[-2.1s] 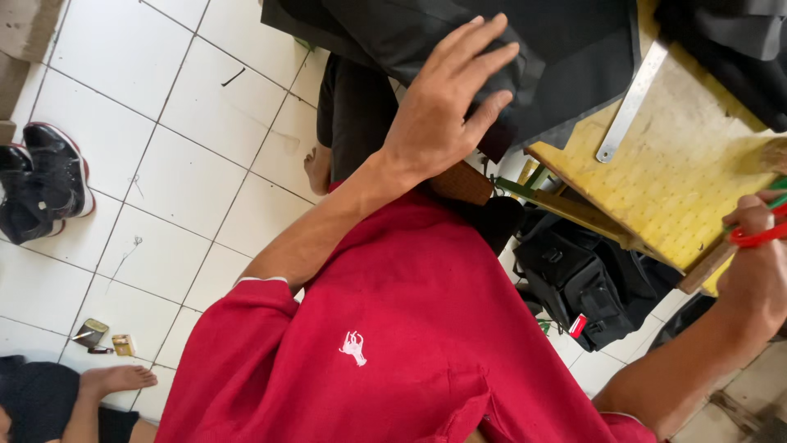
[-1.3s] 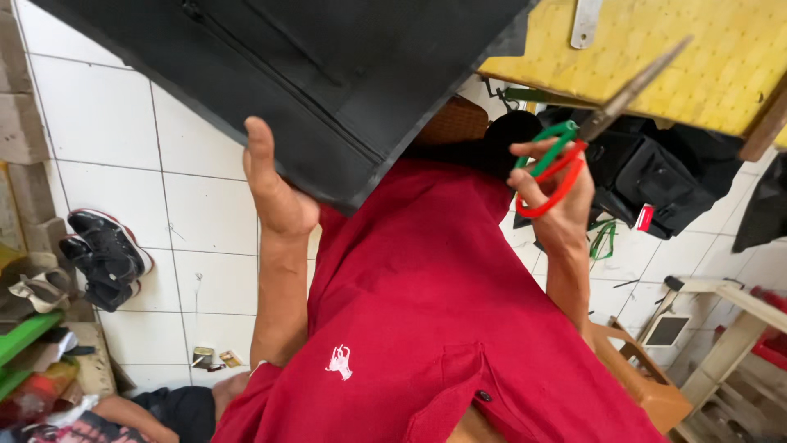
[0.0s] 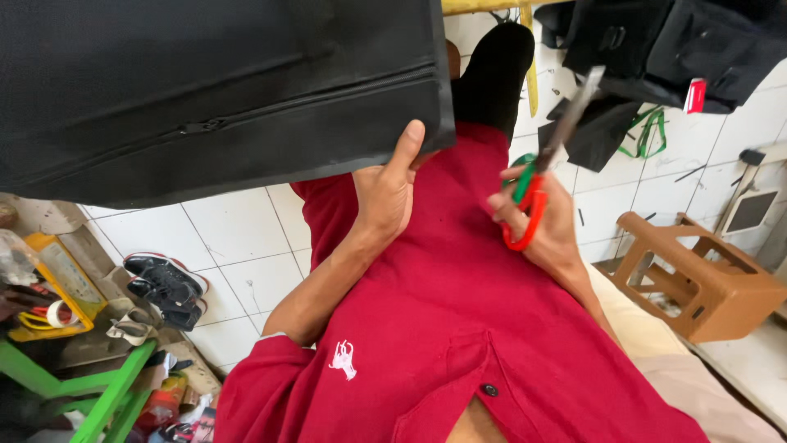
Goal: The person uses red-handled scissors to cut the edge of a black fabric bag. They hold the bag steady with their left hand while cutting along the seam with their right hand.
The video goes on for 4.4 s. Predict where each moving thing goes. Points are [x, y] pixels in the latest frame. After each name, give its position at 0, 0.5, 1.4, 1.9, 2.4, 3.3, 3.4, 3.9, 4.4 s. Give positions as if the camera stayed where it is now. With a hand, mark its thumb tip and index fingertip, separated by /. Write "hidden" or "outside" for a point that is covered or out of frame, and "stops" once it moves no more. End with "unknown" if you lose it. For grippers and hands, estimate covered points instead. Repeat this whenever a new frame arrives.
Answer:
red and green handled scissors: [541, 170] [478, 209] [446, 196] [446, 196] [446, 187] [444, 172] [443, 171] [444, 163] [449, 156]
black fabric bag panel with zipper: [221, 80] [265, 106] [272, 106] [273, 102] [274, 103] [265, 99] stops
left hand: [417, 128]/[402, 98] [422, 119]/[410, 107] [423, 121]/[417, 112] [423, 121]/[415, 105] [422, 123]/[416, 110] [427, 134]/[420, 133] [425, 134]/[419, 133] [425, 138]/[423, 147] [424, 136]/[425, 151]
right hand: [491, 196]/[503, 180] [482, 241]/[452, 219] [442, 223]/[424, 214] [439, 217]/[426, 218] [439, 210]/[429, 210] [436, 196]/[423, 195] [433, 198]/[423, 196] [434, 186]/[421, 189] [440, 179]/[428, 182]

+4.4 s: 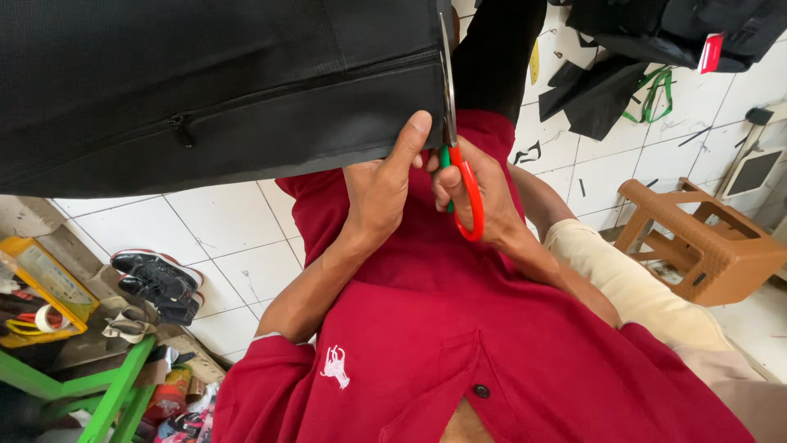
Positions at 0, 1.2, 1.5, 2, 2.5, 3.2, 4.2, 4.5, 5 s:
red and green handled scissors: [453, 141] [452, 140] [451, 136] [450, 131] [450, 121] [450, 114] stops
black fabric bag panel with zipper: [221, 80] [210, 86] [206, 85] [201, 80] [182, 61] outside [150, 21] [147, 22] [147, 9]
left hand: [423, 119]/[424, 137] [419, 130]/[415, 170] [420, 135]/[416, 171] [421, 136]/[415, 174] [419, 140]/[413, 176] [421, 143]/[407, 185] [420, 147]/[409, 191] [420, 149]/[407, 198] [417, 150]/[405, 199]
right hand: [443, 171]/[428, 171] [443, 168]/[427, 171] [442, 163]/[430, 169] [440, 154]/[433, 172] [437, 146]/[432, 166] [439, 140]/[435, 164] [440, 135]/[431, 161] [431, 127]/[417, 155] [432, 136]/[420, 152]

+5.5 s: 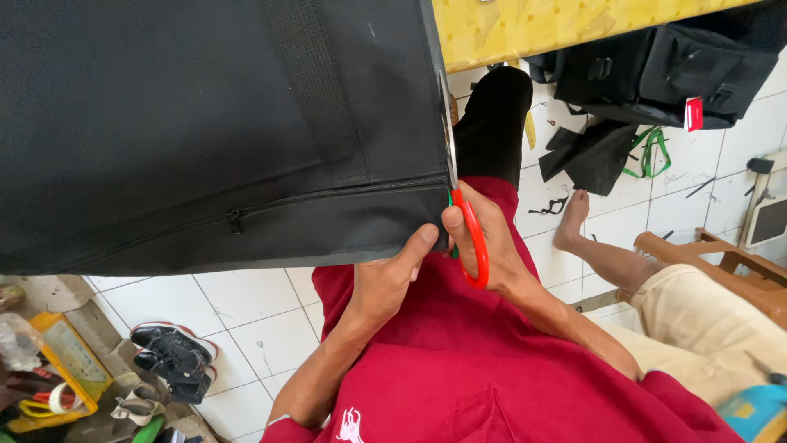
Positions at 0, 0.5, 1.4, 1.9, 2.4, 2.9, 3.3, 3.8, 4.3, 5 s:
red and green handled scissors: [455, 187] [458, 182] [456, 181] [454, 174] [453, 167] [450, 158] [452, 151] [449, 144] [446, 140] [444, 133]
black fabric bag panel with zipper: [224, 123] [225, 125] [227, 132] [226, 131] [223, 131] [216, 122] stops
left hand: [437, 220]/[427, 265] [436, 224]/[425, 271] [436, 237]/[421, 280] [438, 236]/[421, 285] [438, 240]/[417, 289] [428, 248]/[410, 294] [430, 256]/[409, 300] [431, 262]/[409, 305] [425, 265]/[402, 308] [416, 277]/[413, 269]
right hand: [446, 207]/[437, 224] [450, 204]/[446, 225] [444, 203]/[438, 223] [444, 195]/[438, 219] [446, 186]/[439, 212] [443, 178]/[440, 204] [443, 170]/[440, 201] [438, 161]/[437, 195] [439, 158]/[439, 191] [428, 152]/[447, 183]

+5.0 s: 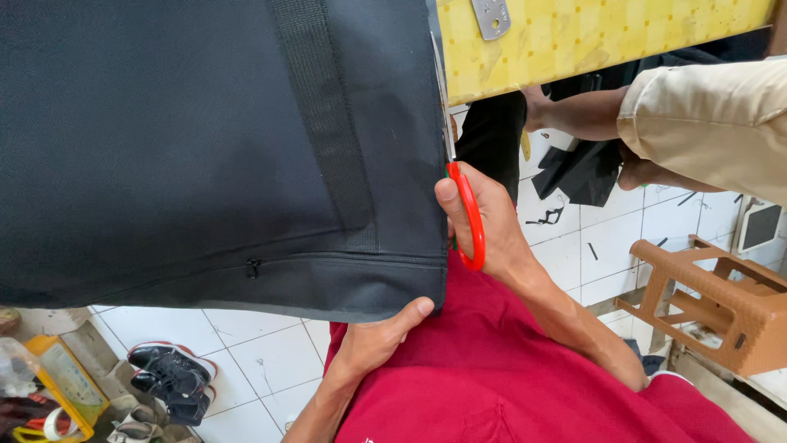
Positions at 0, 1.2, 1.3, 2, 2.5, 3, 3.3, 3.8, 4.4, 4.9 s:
red and green handled scissors: [453, 161] [450, 141] [452, 140] [455, 144] [455, 148] [452, 126] [451, 124] [454, 109] stops
black fabric bag panel with zipper: [224, 150] [224, 147] [223, 147] [202, 130] [117, 135] [54, 131] [46, 136] [59, 124] [50, 125] [61, 129]
left hand: [425, 298]/[421, 289] [422, 317]/[411, 285] [422, 316]/[410, 281] [401, 362]/[420, 329] outside outside outside outside stops
right hand: [438, 181]/[455, 208] [437, 161]/[456, 192] [437, 161]/[458, 191] [420, 179]/[454, 200] [421, 172]/[450, 187] [432, 159]/[444, 170] [427, 146]/[450, 169] [428, 136]/[450, 160] stops

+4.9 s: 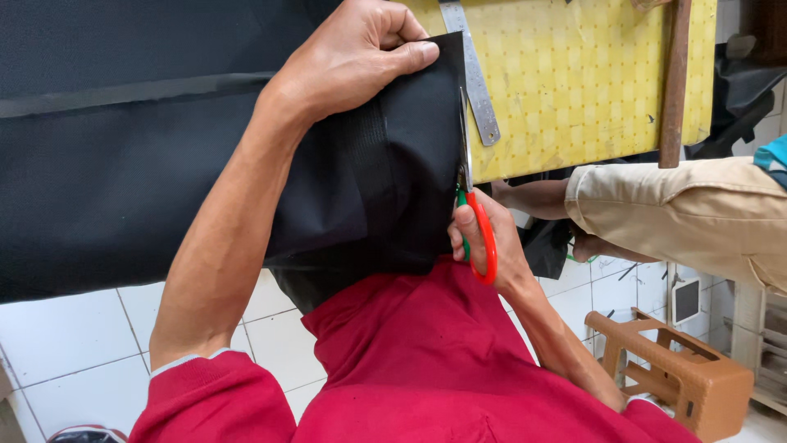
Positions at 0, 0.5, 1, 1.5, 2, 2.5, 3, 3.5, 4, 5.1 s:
red and green handled scissors: [470, 191] [468, 185] [473, 180] [481, 172] [480, 168] [486, 163] [501, 159] [517, 148] [526, 140] [543, 117]
left hand: [436, 49]/[422, 64] [438, 47]/[419, 69] [437, 42]/[406, 69] [436, 40]/[417, 70] [436, 41]/[423, 69] [437, 41]/[423, 69] [437, 42]/[421, 69] [424, 56]/[430, 44] [427, 60]/[430, 41] [426, 83]/[428, 47]
right hand: [457, 206]/[462, 226] [451, 199]/[462, 225] [457, 193]/[460, 216] [470, 186]/[465, 211] [470, 180]/[461, 203] [476, 176]/[472, 202] [493, 170]/[489, 198] [511, 160]/[510, 191] [518, 160]/[526, 185] [534, 138]/[581, 156]

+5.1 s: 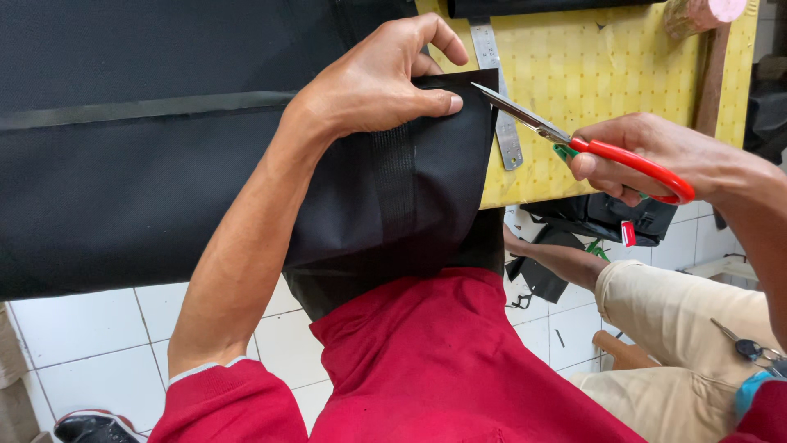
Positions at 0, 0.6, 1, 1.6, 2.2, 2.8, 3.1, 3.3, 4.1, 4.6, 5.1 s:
red and green handled scissors: [574, 143] [578, 134] [568, 135] [567, 133] [571, 128] [571, 130] [580, 123] [581, 115] [629, 109] [521, 67] [519, 61]
black fabric bag panel with zipper: [215, 194] [216, 192] [217, 192] [217, 191] [217, 192] [219, 191] [219, 190] [218, 190] [216, 191] [198, 204] [192, 198]
left hand: [458, 105]/[464, 69] [456, 108]/[461, 72] [457, 107]/[462, 72] [456, 110]/[463, 71] [457, 111]/[462, 73] [458, 113]/[464, 74] [456, 113]/[462, 74] [455, 114]/[462, 74] [463, 118]/[465, 72] [444, 100]/[451, 40] [142, 318]/[171, 288]
right hand: [564, 164]/[611, 185] [572, 155]/[624, 171] [563, 156]/[614, 170] [559, 155]/[609, 173] [561, 152]/[616, 164] [564, 154]/[610, 166] [573, 148]/[617, 158] [575, 143]/[626, 146] [629, 157]/[654, 133] [455, 125]/[495, 98] [459, 104]/[497, 95]

